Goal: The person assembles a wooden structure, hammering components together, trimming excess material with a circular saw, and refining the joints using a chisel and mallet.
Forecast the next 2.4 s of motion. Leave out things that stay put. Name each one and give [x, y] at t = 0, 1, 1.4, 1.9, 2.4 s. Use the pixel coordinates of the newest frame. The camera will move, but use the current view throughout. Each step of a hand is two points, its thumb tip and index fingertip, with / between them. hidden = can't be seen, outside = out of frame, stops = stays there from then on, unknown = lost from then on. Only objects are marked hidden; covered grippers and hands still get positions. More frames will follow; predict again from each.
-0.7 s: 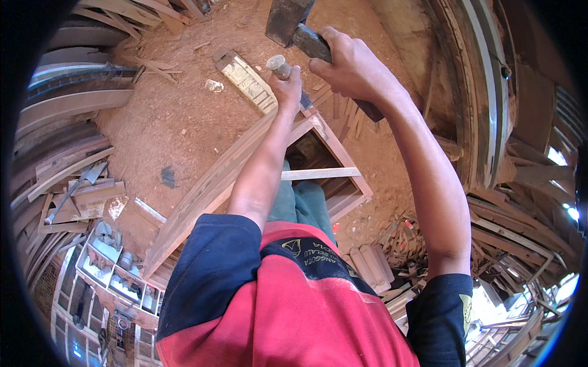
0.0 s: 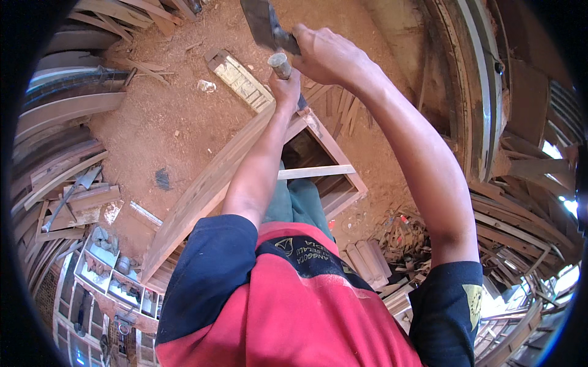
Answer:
hatchet-like hammer with dark handle: [283, 37] [317, 41] [296, 50] [307, 38] [375, 179]
wood-handled chisel: [288, 80] [295, 83] [293, 85] [293, 83] [330, 127]
left hand: [297, 70]/[295, 70] [305, 69]/[300, 69] [299, 70]/[296, 67] [300, 71]/[297, 71] [328, 115]/[332, 125]
right hand: [298, 56]/[305, 44] [325, 65]/[335, 51] [313, 68]/[318, 53] [318, 65]/[327, 52] [360, 188]/[369, 176]

